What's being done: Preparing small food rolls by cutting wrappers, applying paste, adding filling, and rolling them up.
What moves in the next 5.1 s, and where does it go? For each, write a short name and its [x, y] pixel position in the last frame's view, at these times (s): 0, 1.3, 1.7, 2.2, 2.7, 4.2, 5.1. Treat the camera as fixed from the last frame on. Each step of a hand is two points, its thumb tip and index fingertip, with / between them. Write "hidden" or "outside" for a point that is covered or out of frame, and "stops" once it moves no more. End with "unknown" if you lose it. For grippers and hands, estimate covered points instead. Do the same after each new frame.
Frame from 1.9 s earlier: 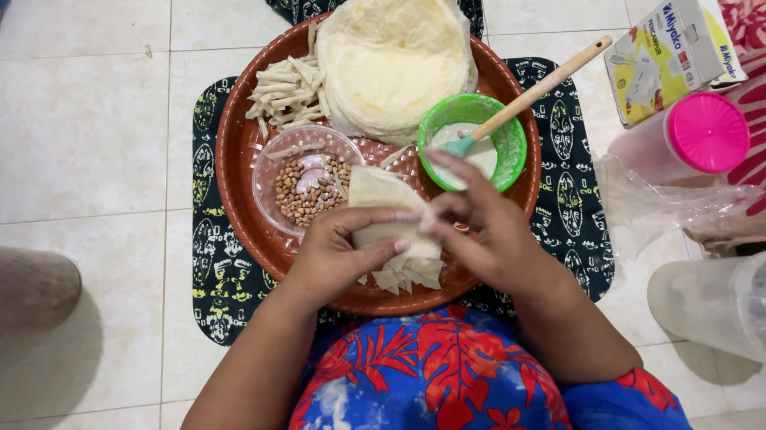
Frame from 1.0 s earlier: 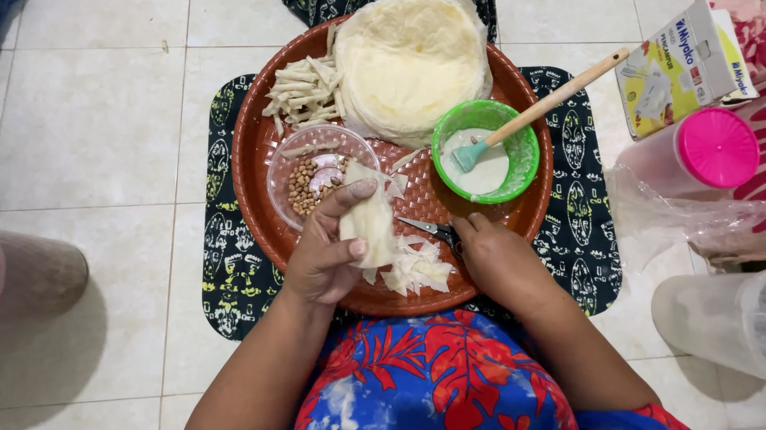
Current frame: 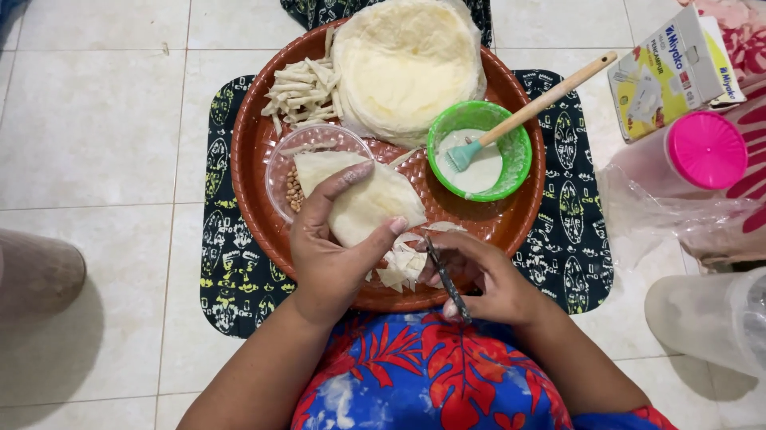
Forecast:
black-handled scissors: [445, 277] [443, 261] [445, 263] [444, 260] [445, 257] [461, 253] [479, 212]
folded pale wrapper sheet: [364, 198] [374, 202] [372, 204] [379, 208] [386, 217] [398, 229] [421, 244]
left hand: [406, 228]/[364, 172] [421, 229]/[380, 178] [418, 228]/[377, 175] [417, 232]/[378, 173] [425, 241]/[387, 181] [415, 251]/[400, 188] [418, 268]/[425, 198]
right hand: [443, 315]/[425, 244] [438, 301]/[432, 244] [440, 304]/[433, 246] [440, 296]/[436, 248] [440, 292]/[434, 244] [449, 281]/[447, 237] [449, 239]/[464, 196]

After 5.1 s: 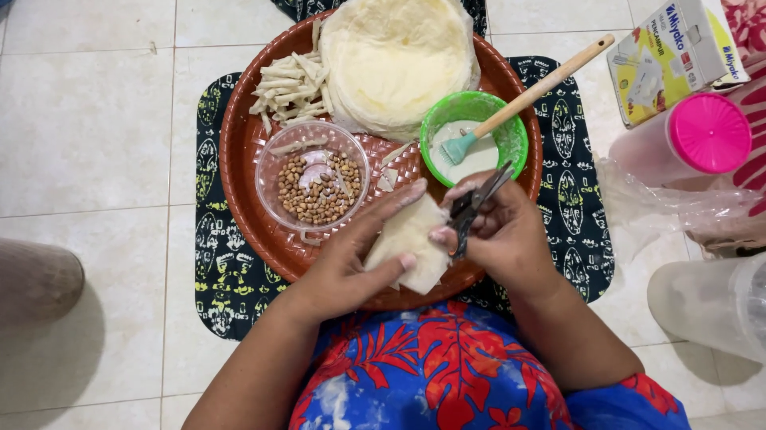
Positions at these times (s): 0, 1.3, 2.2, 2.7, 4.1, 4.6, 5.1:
black-handled scissors: [472, 208] [455, 211] [432, 262] [429, 253] [429, 258] [428, 251] [429, 250]
folded pale wrapper sheet: [413, 241] [398, 205] [384, 179] [385, 175] stops
left hand: [409, 266]/[415, 195] [389, 244]/[384, 182] [390, 234]/[369, 153] [390, 226]/[369, 150] [385, 222]/[356, 137] [393, 224]/[367, 143] [390, 224]/[365, 143]
right hand: [441, 236]/[456, 192] [427, 231]/[437, 182] [432, 301]/[404, 260] [427, 294]/[406, 253] [424, 296]/[403, 256] [425, 293]/[404, 251] [425, 287]/[416, 260]

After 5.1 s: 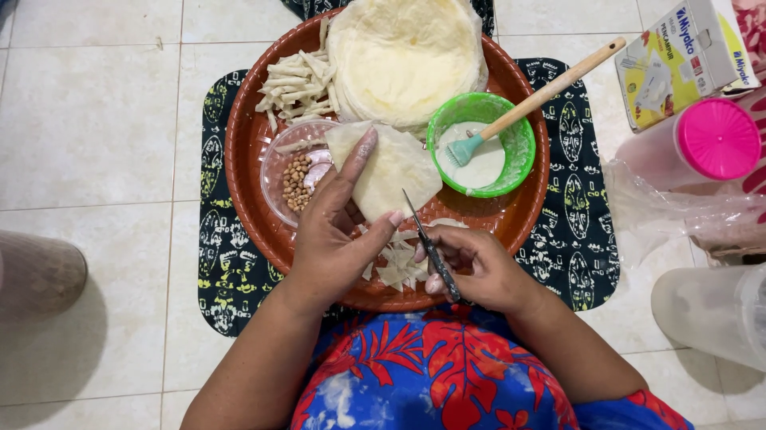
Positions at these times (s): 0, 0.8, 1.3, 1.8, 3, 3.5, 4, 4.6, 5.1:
black-handled scissors: [433, 251] [434, 251] [436, 248] [438, 244] [442, 247] [461, 214] [479, 206] [462, 218] [462, 228]
folded pale wrapper sheet: [388, 172] [399, 186] [407, 193] [416, 201] [414, 218] [389, 210] [399, 209] [407, 221] [400, 210]
left hand: [396, 225]/[372, 144] [405, 239]/[385, 157] [412, 246]/[389, 161] [418, 253]/[395, 162] [422, 267]/[407, 176] [377, 215]/[378, 156] [378, 208]/[390, 164] [387, 217]/[399, 171] [377, 204]/[385, 159]
right hand: [429, 288]/[421, 261] [431, 288]/[421, 261] [430, 283]/[422, 257] [435, 280]/[434, 259] [432, 269]/[426, 248] [434, 254]/[431, 216] [446, 226]/[451, 199] [425, 246]/[436, 211] [419, 254]/[433, 215]

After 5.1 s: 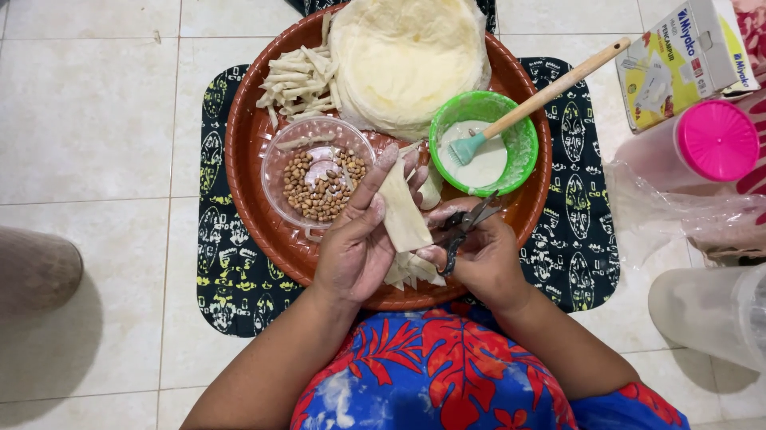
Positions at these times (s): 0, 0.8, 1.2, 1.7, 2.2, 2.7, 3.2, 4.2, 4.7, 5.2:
black-handled scissors: [464, 227] [470, 228] [432, 246] [482, 201] [490, 191] [496, 198] [503, 195] [444, 263] stops
folded pale wrapper sheet: [403, 208] [410, 214] [413, 211] [401, 207] [409, 191] [428, 213] [427, 206] [407, 177] [406, 178] [404, 183]
left hand: [380, 202]/[389, 157] [388, 209]/[399, 150] [389, 199]/[419, 182] [413, 222]/[422, 183] [404, 212]/[393, 175] [409, 232]/[379, 163] [431, 244]/[423, 182] [400, 236]/[392, 159] [403, 238]/[393, 160] [410, 245]/[396, 155]
right hand: [421, 253]/[436, 214] [434, 246]/[446, 214] [442, 240]/[430, 216] [440, 228]/[457, 196] [455, 207]/[467, 183] [446, 218]/[471, 193] [452, 210]/[478, 184] [438, 308]/[424, 267] [436, 305]/[429, 268] [440, 302]/[434, 270]

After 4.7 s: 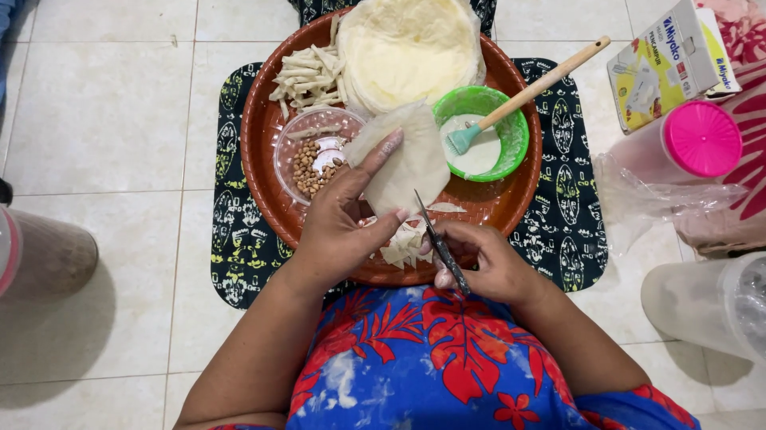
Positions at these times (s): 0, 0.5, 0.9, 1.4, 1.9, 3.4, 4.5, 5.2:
black-handled scissors: [440, 245] [443, 244] [442, 243] [444, 240] [445, 238] [438, 237] [410, 183] [478, 183]
folded pale wrapper sheet: [403, 160] [407, 164] [417, 165] [433, 175] [442, 182] [419, 207] [401, 224] [407, 235]
thin wrapper offcut strip: [405, 157] [405, 157] [405, 157] [405, 157] [405, 157] [405, 157] [405, 157] [426, 178]
left hand: [401, 219]/[391, 143] [407, 225]/[394, 137] [411, 226]/[395, 136] [412, 234]/[398, 143] [416, 242]/[403, 144] [415, 258]/[397, 160] [384, 248]/[389, 214] [411, 196]/[420, 178]
right hand: [433, 286]/[426, 253] [436, 282]/[431, 254] [435, 279]/[431, 251] [438, 275]/[434, 246] [437, 272]/[435, 245] [427, 259]/[426, 243] [435, 196]/[425, 172] [438, 200]/[459, 174]

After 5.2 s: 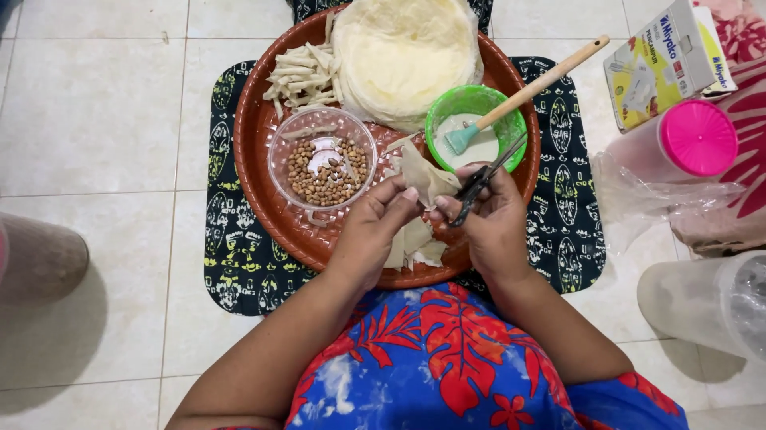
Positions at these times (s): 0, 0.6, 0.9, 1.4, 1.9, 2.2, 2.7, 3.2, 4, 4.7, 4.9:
black-handled scissors: [479, 184] [478, 186] [463, 195] [467, 207] [465, 224] [441, 245] [455, 231] [450, 251] [442, 252] [457, 213] [466, 199]
thin wrapper offcut strip: [426, 178] [428, 188] [425, 199] [411, 215] [400, 200] [392, 179] [376, 179] [395, 214] [408, 230] [412, 228] [419, 228]
left hand: [411, 197]/[420, 178] [403, 219]/[415, 195] [391, 233]/[405, 207] [384, 224]/[406, 203] [385, 212]/[396, 177] [375, 193]/[345, 169] [365, 183]/[372, 161] [388, 226]/[411, 186] [390, 246]/[417, 210] [405, 245]/[432, 167] [415, 241]/[437, 160]
right hand: [438, 201]/[459, 175] [441, 199]/[458, 173] [432, 208]/[451, 187] [428, 211]/[450, 185] [426, 231]/[441, 205] [414, 260]/[424, 237] [445, 271]/[432, 230] [450, 290]/[438, 257] [450, 288]/[447, 264] [438, 253]/[437, 209] [437, 226]/[443, 194]

